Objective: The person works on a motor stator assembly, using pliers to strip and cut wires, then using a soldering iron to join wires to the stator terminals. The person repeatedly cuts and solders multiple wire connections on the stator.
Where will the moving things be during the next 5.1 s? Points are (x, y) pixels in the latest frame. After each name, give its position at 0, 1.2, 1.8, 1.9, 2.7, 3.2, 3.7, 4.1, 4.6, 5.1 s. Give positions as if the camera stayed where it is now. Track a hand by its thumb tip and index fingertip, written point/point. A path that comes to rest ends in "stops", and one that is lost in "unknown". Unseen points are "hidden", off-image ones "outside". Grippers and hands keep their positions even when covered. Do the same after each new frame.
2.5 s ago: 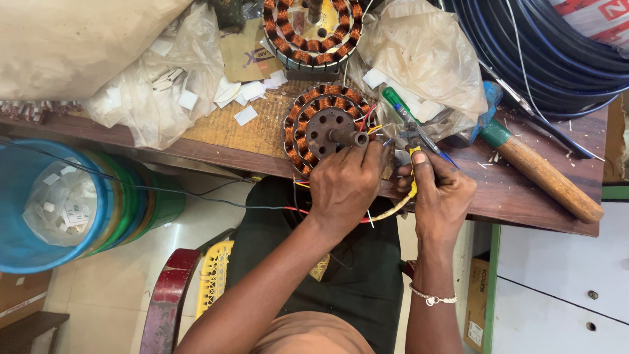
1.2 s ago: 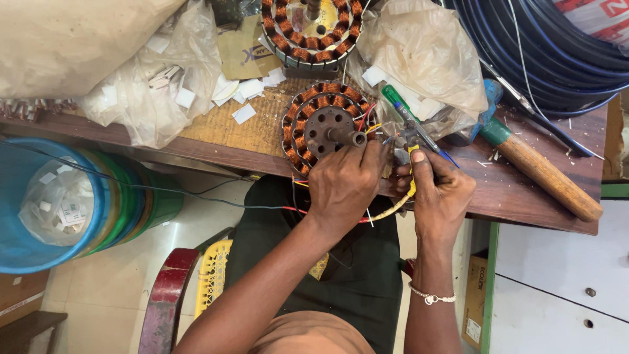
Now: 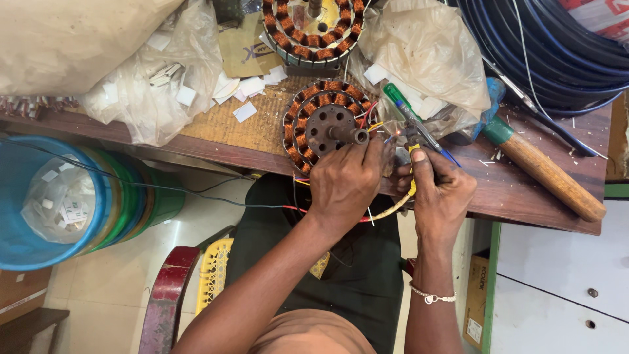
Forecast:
yellow-taped soldering tool with cord: (414, 149) (417, 145) (386, 148) stops
copper-wound stator with coloured lead wires: (329, 128) (331, 126) (325, 123) (325, 123) (325, 127) (324, 124) (314, 125) (314, 127) (316, 126) (317, 121)
left hand: (382, 150)/(373, 147) (386, 167)/(373, 156) (364, 145)/(359, 127) (369, 147)/(361, 129) (371, 153)/(369, 138) (366, 152)/(368, 138) (363, 149)/(357, 140) (359, 154)/(354, 135) (366, 150)/(360, 126) (363, 149)/(360, 132)
right hand: (417, 151)/(411, 148) (422, 156)/(428, 142) (416, 146)/(419, 135) (407, 149)/(409, 135) (389, 149)/(394, 133) (392, 141)/(398, 136) (430, 143)/(433, 141) (397, 136)/(392, 128) (385, 140)/(388, 132) (393, 132)/(389, 131)

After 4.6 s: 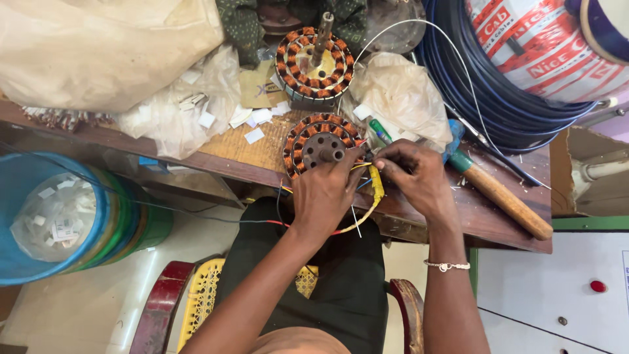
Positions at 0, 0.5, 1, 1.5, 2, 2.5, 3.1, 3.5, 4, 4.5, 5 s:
steel scissors: (472, 130) (472, 130) (472, 130) (467, 123) (521, 172) (472, 204) (512, 266) (400, 210) (416, 208) (383, 206) (380, 194)
copper-wound stator with coloured lead wires: (322, 149) (322, 146) (323, 145) (328, 147) (324, 145) (335, 143) (325, 148) (328, 148) (328, 147) (327, 149) (333, 149)
left hand: (363, 170)/(358, 150) (360, 170)/(357, 157) (358, 169)/(356, 151) (370, 163)/(366, 149) (369, 164)/(360, 153) (374, 168)/(374, 155) (366, 163)/(365, 149) (371, 166)/(371, 154) (374, 166)/(371, 156) (372, 161)/(369, 151) (370, 171)/(370, 159)
right hand: (377, 164)/(379, 158) (382, 159)/(379, 158) (544, 132)/(525, 137) (475, 156)/(477, 123) (528, 215)/(528, 172) (492, 240)/(502, 210) (465, 283)/(462, 268) (384, 255)/(374, 231) (404, 255)/(386, 231) (361, 256)/(361, 229) (357, 243)/(380, 214)

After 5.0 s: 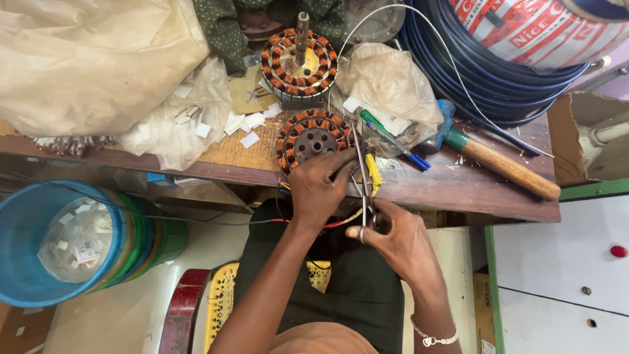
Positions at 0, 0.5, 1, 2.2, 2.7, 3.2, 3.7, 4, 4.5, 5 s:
yellow-taped soldering tool with cord: (371, 164) (371, 164) (371, 164) (380, 154) (412, 146) (433, 156) (413, 111) (432, 112) (424, 152) (382, 155)
steel scissors: (364, 182) (360, 182) (420, 166) (473, 125) stops
left hand: (353, 161)/(351, 149) (349, 163)/(350, 150) (346, 155)/(343, 143) (349, 152)/(344, 145) (348, 150)/(342, 142) (346, 153)/(340, 142) (350, 156)/(345, 146) (345, 161)/(344, 145) (342, 160)/(343, 147) (346, 157)/(342, 150)
right hand: (349, 233)/(370, 203) (349, 234)/(373, 203) (406, 210)/(432, 171) (373, 163)/(386, 146) (413, 149)/(406, 146) (438, 161)/(424, 160) (417, 109)/(404, 114) (441, 114)/(426, 123) (431, 151)/(421, 148) (385, 161)/(385, 161)

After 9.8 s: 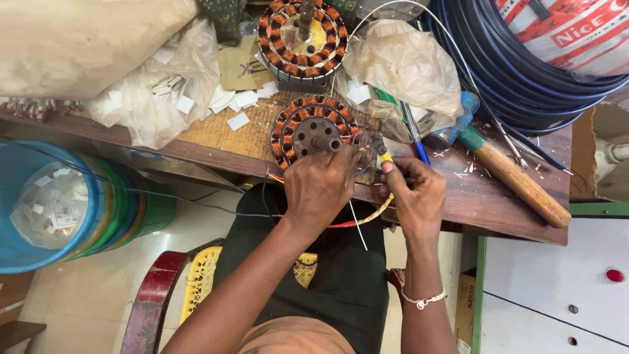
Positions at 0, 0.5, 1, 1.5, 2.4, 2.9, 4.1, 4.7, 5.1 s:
yellow-taped soldering tool with cord: (385, 158) (387, 158) (387, 158) (387, 158) (391, 152) (376, 153) (351, 165) stops
left hand: (355, 157)/(351, 150) (355, 157)/(351, 150) (353, 156)/(350, 151) (354, 156)/(350, 153) (313, 187)/(306, 166) (280, 290)/(260, 285) (278, 296)/(274, 287) (270, 284)/(251, 274) (272, 290)/(251, 278)
right hand: (386, 165)/(385, 165) (388, 164)/(386, 165) (388, 165)/(387, 164) (387, 165)/(386, 165) (391, 160)/(390, 159) (375, 160)/(381, 152) (357, 134)/(355, 118) (366, 128)/(359, 120) (412, 146)/(402, 141)

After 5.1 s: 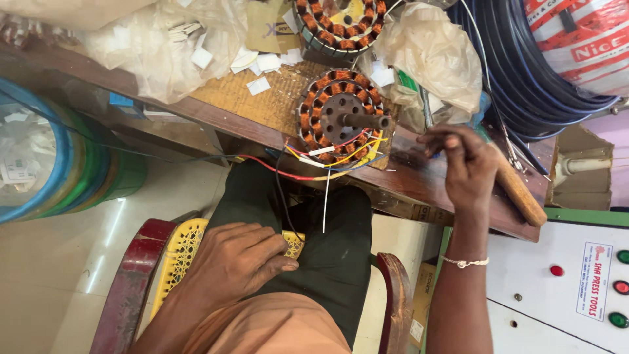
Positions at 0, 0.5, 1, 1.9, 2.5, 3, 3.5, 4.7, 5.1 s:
left hand: (297, 267)/(274, 253) (356, 181)/(343, 174) (364, 144)/(366, 137) (372, 143)/(367, 139) (380, 144)/(369, 140) (376, 144)/(369, 138) (399, 146)/(396, 132) (383, 140)/(385, 121) (386, 142)/(384, 120)
right hand: (448, 134)/(433, 129) (450, 146)/(441, 145) (452, 144)/(445, 141) (406, 133)/(411, 130) (419, 124)/(415, 124) (398, 136)/(402, 129) (396, 136)/(397, 131) (398, 136)/(401, 124) (389, 132)/(394, 122)

